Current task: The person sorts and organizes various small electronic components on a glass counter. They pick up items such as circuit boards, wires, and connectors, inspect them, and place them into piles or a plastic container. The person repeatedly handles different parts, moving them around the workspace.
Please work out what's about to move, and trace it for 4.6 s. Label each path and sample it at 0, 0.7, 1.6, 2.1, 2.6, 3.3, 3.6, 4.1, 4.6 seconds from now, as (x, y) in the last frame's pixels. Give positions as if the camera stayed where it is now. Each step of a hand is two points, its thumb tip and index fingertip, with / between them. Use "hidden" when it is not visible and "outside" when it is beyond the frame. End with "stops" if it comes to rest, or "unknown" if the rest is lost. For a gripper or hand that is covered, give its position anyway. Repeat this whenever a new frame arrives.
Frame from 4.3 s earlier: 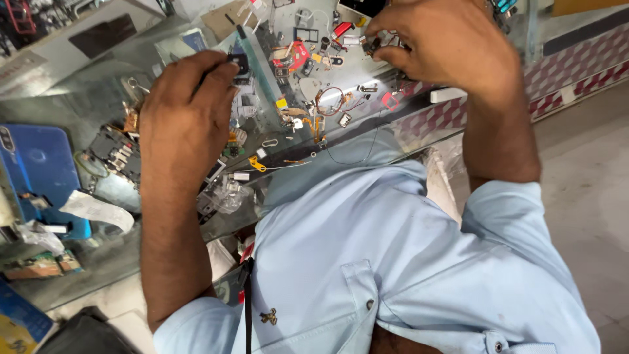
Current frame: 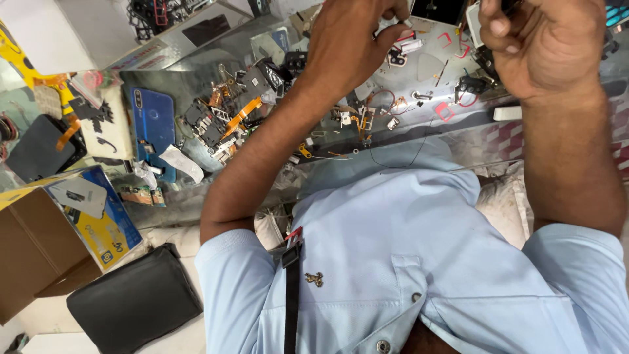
white plastic bar: (507, 113) (507, 113) (507, 113) (507, 113) (507, 113) (507, 113) (517, 102) (506, 138) (456, 117)
small white display panel: (475, 24) (475, 24) (475, 24) (475, 24) (475, 24) (475, 24) (475, 24) (387, 31) (312, 38)
small dark phone part: (511, 5) (423, 25) hidden hidden hidden hidden hidden hidden hidden
white paper strip: (182, 163) (182, 163) (182, 163) (182, 163) (182, 163) (182, 163) (194, 143) (212, 114) (211, 126)
right hand: outside/(515, 9) (431, 29)/(414, 7) outside unknown

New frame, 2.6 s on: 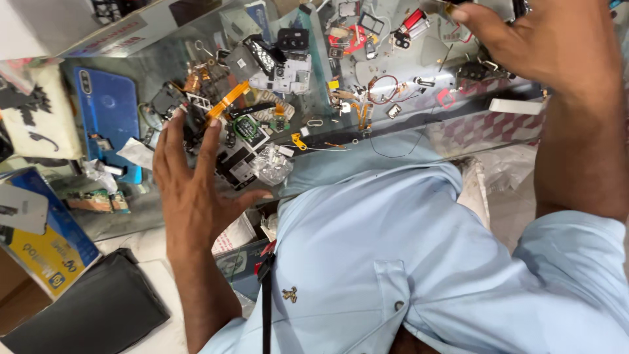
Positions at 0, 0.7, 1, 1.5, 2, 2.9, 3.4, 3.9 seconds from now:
white plastic bar: (516, 106) (516, 106) (502, 117) (491, 150) (447, 131) (359, 94) stops
small white display panel: (467, 26) (467, 26) (467, 26) (378, 35) (297, 43) (257, 63) (231, 76) hidden
white paper strip: (138, 152) (138, 152) (159, 139) (187, 122) (191, 136) (160, 142) stops
left hand: (272, 196)/(218, 122) (276, 162)/(231, 93) (223, 209)/(135, 170) (255, 151)/(153, 108) (250, 143)/(167, 102) (294, 146)/(288, 96) (254, 106)/(258, 87) (244, 91)/(225, 66)
right hand: (474, 16)/(504, 1) (515, 102)/(599, 28) (491, 117)/(579, 30) (413, 153)/(423, 77) (336, 133)/(298, 57) (446, 41)/(445, 19) (417, 58)/(426, 34) (352, 90)/(346, 85)

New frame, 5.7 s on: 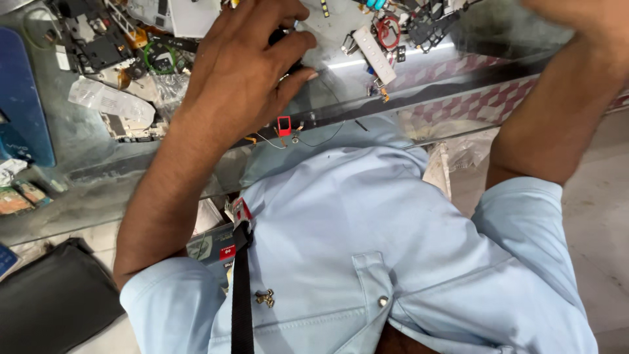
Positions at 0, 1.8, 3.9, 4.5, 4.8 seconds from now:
left hand: (308, 76)/(303, 48) (303, 61)/(314, 33) (347, 52)/(346, 39) (357, 89)/(360, 81) (343, 85)/(339, 72)
right hand: (435, 33)/(453, 4) outside/(536, 6) unknown

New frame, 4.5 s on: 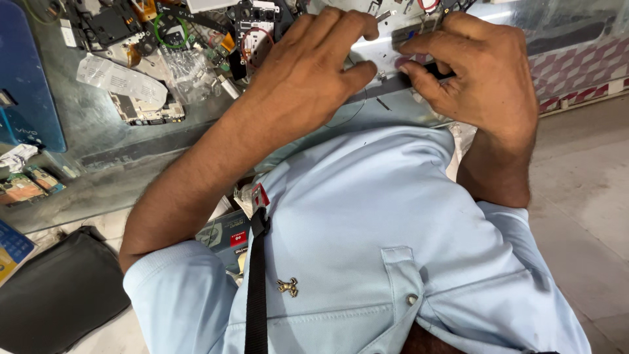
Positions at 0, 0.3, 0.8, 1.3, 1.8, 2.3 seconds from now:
small metal connector: hidden hidden (473, 2) outside outside outside
left hand: (355, 80)/(358, 72) (340, 77)/(336, 62) (302, 76)/(298, 47) (326, 75)/(325, 44) (333, 91)/(340, 64) (333, 96)/(342, 69)
right hand: (401, 68)/(410, 45) (383, 95)/(393, 72) outside outside outside outside

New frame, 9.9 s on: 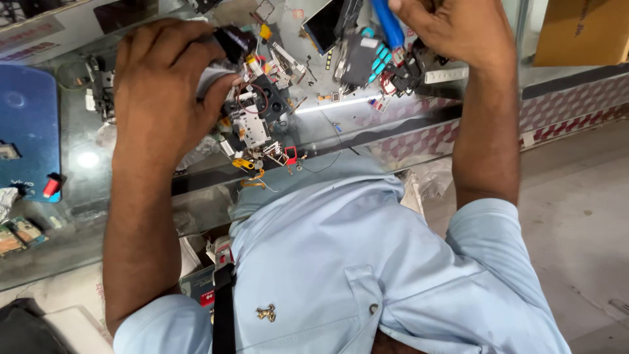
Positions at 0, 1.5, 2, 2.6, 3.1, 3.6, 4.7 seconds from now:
blue cylindrical battery: (387, 22) hidden (378, 64) (378, 64) (384, 68) (368, 59) (326, 100)
black phone frame with label: hidden hidden (424, 77) (433, 69) (472, 59) hidden (516, 42)
left hand: (230, 81)/(218, 55) (221, 83)/(218, 44) (184, 90)/(174, 59) (311, 116)/(333, 79) (351, 68)/(359, 57) (335, 69)/(344, 50) (310, 118)/(303, 95)
right hand: (404, 7)/(426, 21) (345, 89)/(351, 16) unknown

